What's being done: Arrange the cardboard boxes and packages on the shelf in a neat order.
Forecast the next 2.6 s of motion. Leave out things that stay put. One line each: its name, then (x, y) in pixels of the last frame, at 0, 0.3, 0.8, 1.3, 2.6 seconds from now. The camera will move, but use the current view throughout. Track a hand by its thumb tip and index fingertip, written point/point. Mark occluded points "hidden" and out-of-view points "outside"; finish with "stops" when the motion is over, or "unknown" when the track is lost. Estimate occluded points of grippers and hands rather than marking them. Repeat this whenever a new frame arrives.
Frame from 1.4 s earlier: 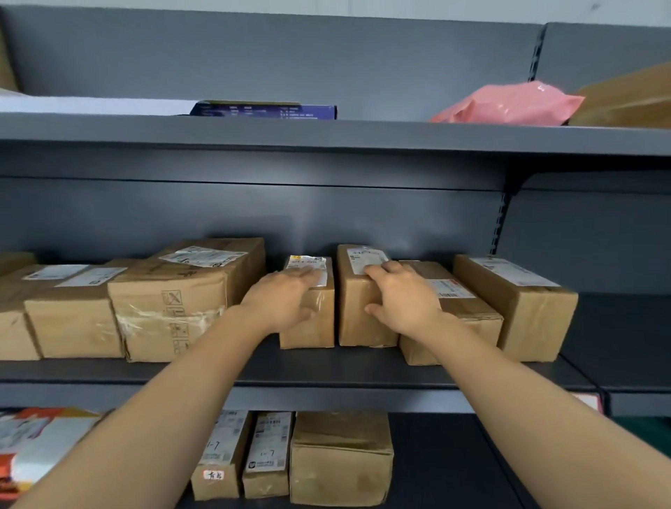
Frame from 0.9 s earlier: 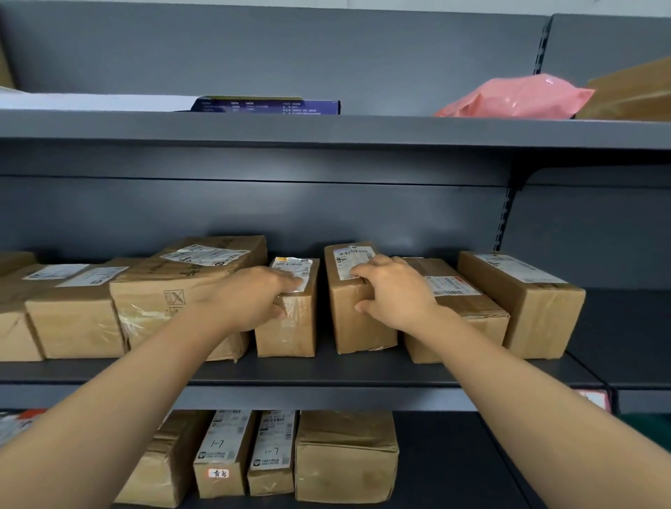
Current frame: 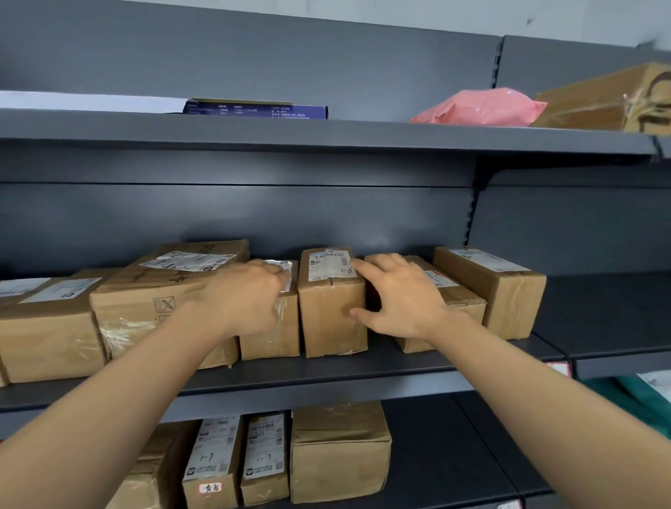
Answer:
low wide cardboard box: (450, 299) (450, 299) (481, 302) (479, 299) (465, 310)
long cardboard box with white label: (496, 289) (496, 289) (528, 292) (545, 290) (535, 305)
left hand: (268, 304)/(285, 275) (325, 273)/(336, 239) (436, 311)/(440, 275) (425, 321)/(429, 283) (403, 335)/(412, 284)
right hand: (349, 307)/(352, 255) (445, 297)/(440, 240) (517, 316)/(501, 257) (499, 312)/(485, 259) (504, 328)/(504, 271)

